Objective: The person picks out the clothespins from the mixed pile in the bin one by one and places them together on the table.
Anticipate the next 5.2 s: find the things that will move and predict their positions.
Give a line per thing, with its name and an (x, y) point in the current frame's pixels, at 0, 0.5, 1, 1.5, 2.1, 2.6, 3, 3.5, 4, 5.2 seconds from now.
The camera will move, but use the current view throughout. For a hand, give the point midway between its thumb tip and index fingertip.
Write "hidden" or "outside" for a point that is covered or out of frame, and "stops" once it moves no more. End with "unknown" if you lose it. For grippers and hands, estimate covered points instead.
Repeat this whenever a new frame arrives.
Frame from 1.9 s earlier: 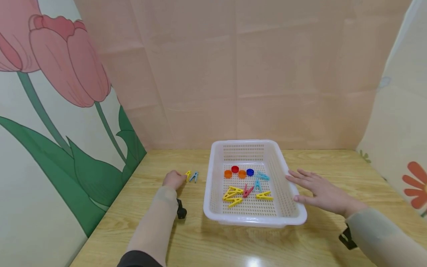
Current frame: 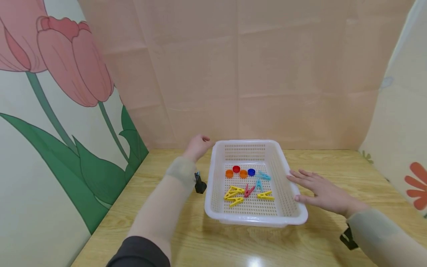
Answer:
left hand: (220, 141) (245, 141) (260, 150) (267, 165) (270, 181) (270, 187) (267, 188) (266, 188) (265, 189) (267, 185)

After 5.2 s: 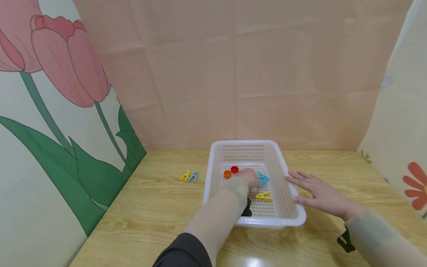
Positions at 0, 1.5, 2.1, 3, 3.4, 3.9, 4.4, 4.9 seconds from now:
light blue clothespin: (264, 181) (252, 151) (230, 146) (196, 150) (188, 157) (182, 164) (180, 168) (180, 170)
left hand: (266, 185) (256, 157) (235, 150) (202, 155) (193, 162) (187, 169) (187, 173) (186, 176)

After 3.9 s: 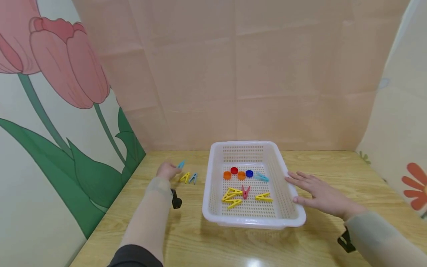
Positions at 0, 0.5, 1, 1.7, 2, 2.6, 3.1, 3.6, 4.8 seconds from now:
light blue clothespin: (181, 165) (179, 169) (179, 172) (180, 175) stops
left hand: (186, 170) (186, 175) (184, 178) (186, 180) (186, 180) (184, 178) (183, 176) (186, 170) (209, 147)

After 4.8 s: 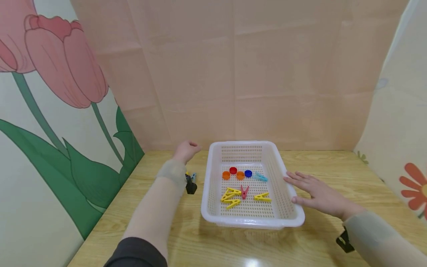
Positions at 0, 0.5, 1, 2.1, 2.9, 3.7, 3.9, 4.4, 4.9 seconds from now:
left hand: (208, 147) (224, 143) (240, 150) (265, 176) (270, 197) (266, 197) (269, 197) (268, 199) (267, 193)

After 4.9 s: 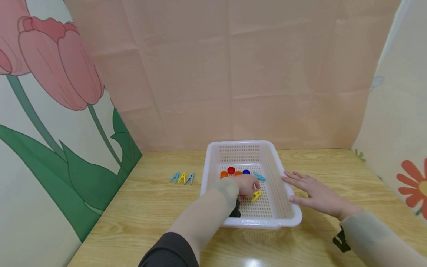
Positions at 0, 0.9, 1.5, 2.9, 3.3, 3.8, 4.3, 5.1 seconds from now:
yellow clothespin: (256, 195) (257, 195) (259, 190) (252, 158) (236, 153) (218, 150) (200, 151) (176, 159)
left hand: (265, 193) (259, 198) (263, 190) (258, 161) (242, 156) (224, 152) (206, 155) (183, 162)

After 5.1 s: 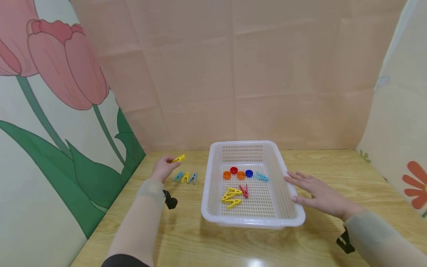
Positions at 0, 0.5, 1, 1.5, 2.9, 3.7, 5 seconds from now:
yellow clothespin: (179, 159) (171, 165) (169, 171) (170, 173) (173, 174) hidden (171, 177)
left hand: (186, 161) (178, 168) (176, 173) (177, 176) (175, 176) (199, 152) (255, 163)

